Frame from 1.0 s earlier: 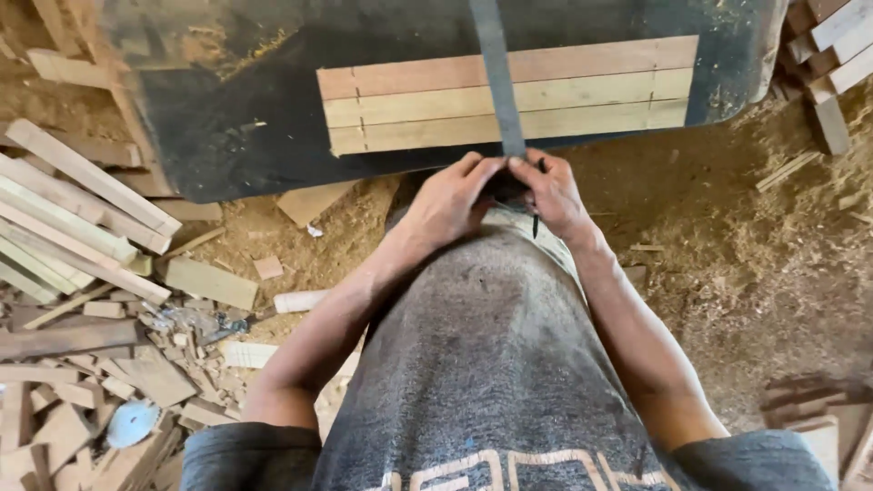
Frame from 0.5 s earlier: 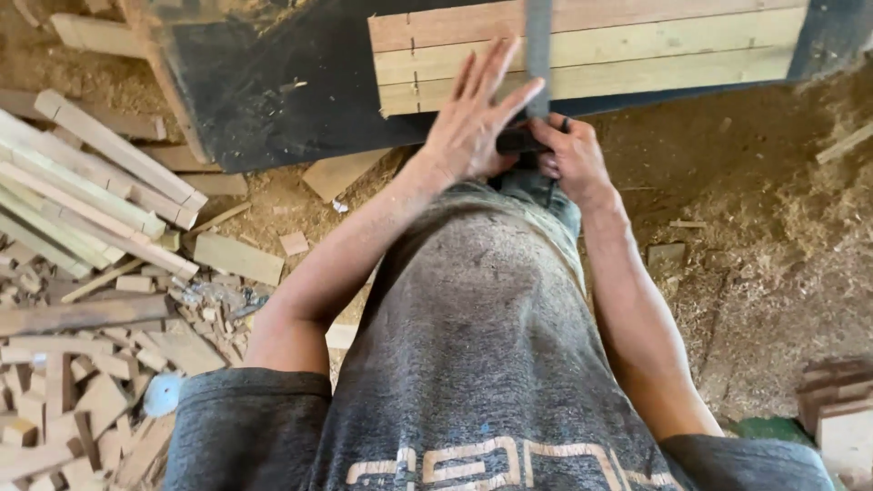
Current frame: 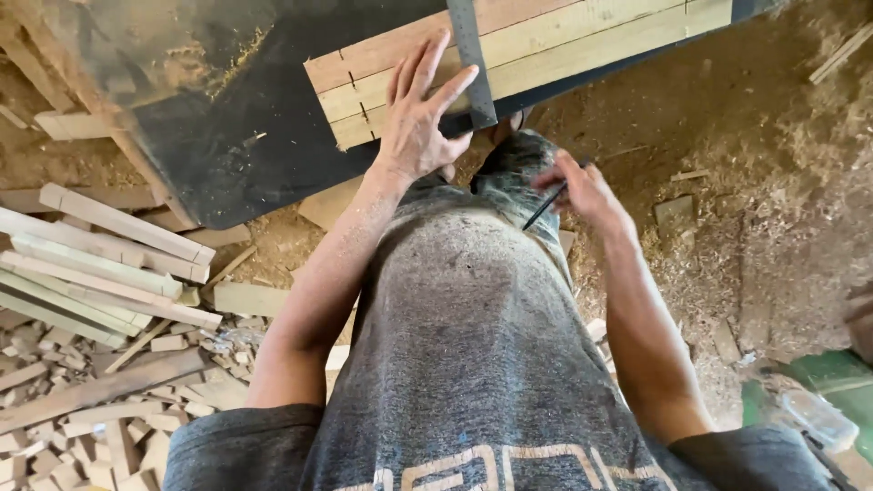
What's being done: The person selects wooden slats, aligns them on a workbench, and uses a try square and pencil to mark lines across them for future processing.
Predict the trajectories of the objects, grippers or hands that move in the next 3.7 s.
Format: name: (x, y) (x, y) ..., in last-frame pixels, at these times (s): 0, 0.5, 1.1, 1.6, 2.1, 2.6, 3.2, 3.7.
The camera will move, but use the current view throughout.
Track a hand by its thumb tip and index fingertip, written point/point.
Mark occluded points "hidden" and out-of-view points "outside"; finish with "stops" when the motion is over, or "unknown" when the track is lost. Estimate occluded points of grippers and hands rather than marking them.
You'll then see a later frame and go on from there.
metal try square with black handle: (472, 68) (469, 71) (470, 79) (479, 61) (531, 45) (532, 48) (538, 50) outside
black pencil: (552, 199) (548, 93) (520, 65) (558, 202) (611, 146) (603, 85) (600, 140) (603, 195)
left hand: (468, 132)/(475, 70) (458, 131)/(470, 69) (459, 133)/(471, 73) (473, 129)/(486, 66) (523, 111)/(538, 42) (523, 112)/(538, 44) (527, 110)/(542, 42) outside
right hand: (562, 149)/(532, 181) (545, 95)/(528, 82) (518, 66)/(499, 54) (546, 202)/(536, 208) (597, 135)/(584, 133) (598, 88)/(588, 67) (585, 143)/(573, 163) (596, 184)/(572, 171)

